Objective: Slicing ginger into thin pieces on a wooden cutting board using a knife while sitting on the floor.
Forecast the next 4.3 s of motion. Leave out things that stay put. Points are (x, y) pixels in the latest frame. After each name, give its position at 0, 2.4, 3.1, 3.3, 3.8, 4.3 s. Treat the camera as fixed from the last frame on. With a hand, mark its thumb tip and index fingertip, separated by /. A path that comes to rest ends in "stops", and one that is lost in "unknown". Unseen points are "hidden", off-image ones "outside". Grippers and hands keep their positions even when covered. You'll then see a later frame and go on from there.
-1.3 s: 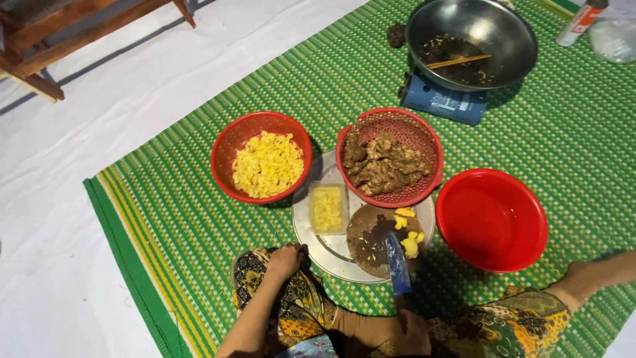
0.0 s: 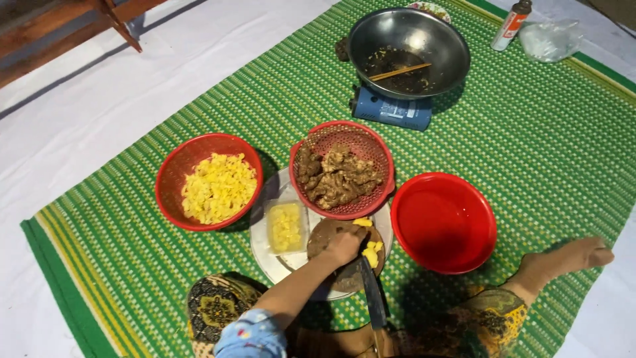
kitchen knife with wooden handle: (375, 306) (357, 302) (357, 302) (356, 299) (357, 291) (333, 290)
peeled yellow ginger piece: (363, 222) (322, 256) (321, 257) (319, 256) (319, 258) hidden
left hand: (356, 241)/(365, 230) (324, 261)/(319, 252) (321, 264)/(317, 251) (320, 262)/(315, 248) (322, 266)/(316, 246) (324, 272)/(317, 251)
right hand: (545, 227)/(558, 216) outside (362, 310)/(372, 288) (351, 333)/(367, 302) (352, 328)/(362, 302) (332, 320)/(339, 298)

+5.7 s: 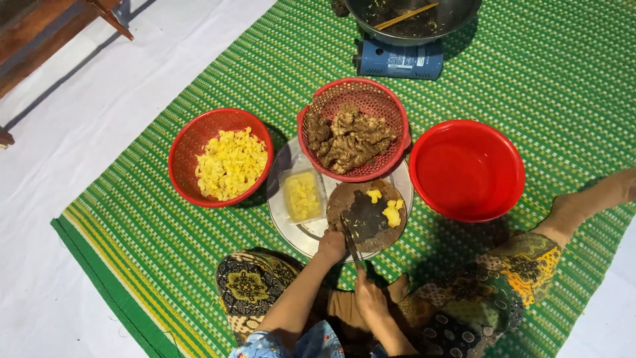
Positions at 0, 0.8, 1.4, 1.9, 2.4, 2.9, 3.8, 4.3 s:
left hand: (340, 241)/(337, 229) (346, 245)/(343, 220) (345, 241)/(342, 225) (343, 241)/(342, 226) (342, 241)/(342, 220) (342, 243)/(340, 234) stops
right hand: (357, 283)/(361, 265) (366, 290)/(368, 269) (362, 284)/(365, 267) (368, 297)/(368, 268) (370, 298)/(368, 269) (364, 287)/(366, 268) (366, 293)/(368, 265) (362, 270)/(362, 267)

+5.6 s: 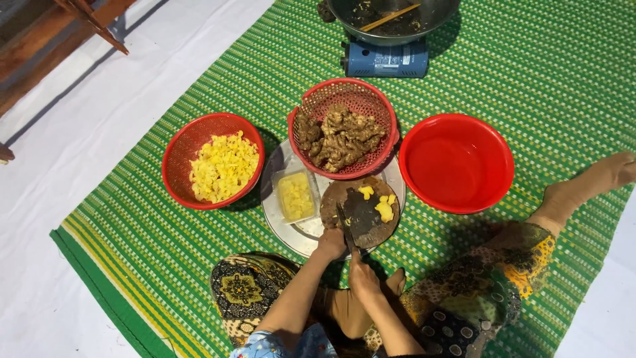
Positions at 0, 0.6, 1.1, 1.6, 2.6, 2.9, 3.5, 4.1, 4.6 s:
kitchen knife with wooden handle: (350, 240) (352, 239) (356, 242) (354, 248) stops
left hand: (343, 241)/(338, 240) (339, 240)/(338, 232) (344, 234)/(338, 216) (341, 233)/(337, 223) (339, 240)/(337, 238) (340, 238)/(335, 226) (340, 238)/(335, 219) (340, 240)/(337, 230) (338, 243)/(337, 244)
right hand: (357, 269)/(357, 249) (357, 264)/(358, 257) (360, 267)/(364, 261) (361, 272)/(364, 266) (361, 275)/(365, 269) (366, 282)/(364, 272) (364, 282)/(363, 274) (367, 286)/(364, 276) (361, 281)/(363, 267)

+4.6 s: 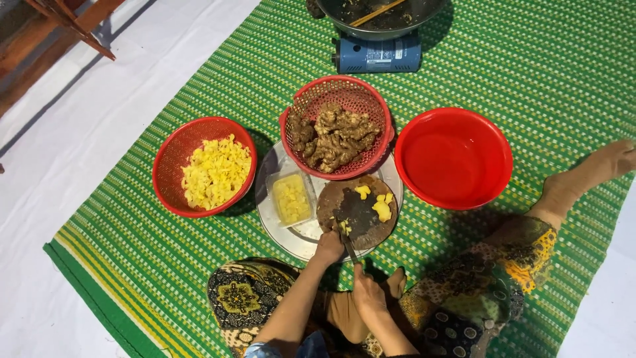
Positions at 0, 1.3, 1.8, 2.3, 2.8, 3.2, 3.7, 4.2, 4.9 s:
kitchen knife with wooden handle: (352, 254) (341, 232) (343, 233) (346, 234) (354, 231) (352, 244) (353, 246) (354, 253) (349, 250)
left hand: (337, 245)/(336, 247) (343, 243)/(336, 243) (343, 239)/(335, 229) (347, 242)/(336, 220) (338, 230)/(329, 218) (337, 238)/(329, 219) (339, 236)/(329, 218) (339, 239)/(328, 219) (335, 244)/(331, 229)
right hand: (360, 284)/(362, 270) (351, 262)/(352, 248) (349, 260)/(352, 250) (353, 258)/(356, 252) (358, 261)/(362, 250) (357, 276)/(361, 263) (359, 278)/(361, 263) (360, 283)/(362, 275) (365, 286)/(362, 271)

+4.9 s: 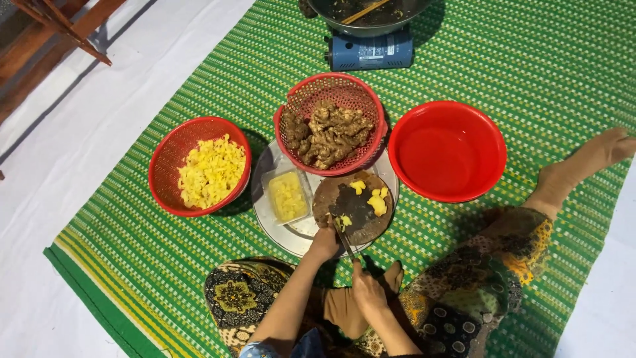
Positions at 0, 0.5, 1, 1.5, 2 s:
left hand: (333, 242)/(329, 227) (333, 241)/(330, 241) (331, 243)/(328, 227) (333, 241)/(332, 239) (334, 243)/(330, 236)
right hand: (363, 282)/(360, 267) (352, 267)/(356, 265) (356, 268)/(357, 255) (358, 272)/(356, 259) (354, 259)/(352, 277)

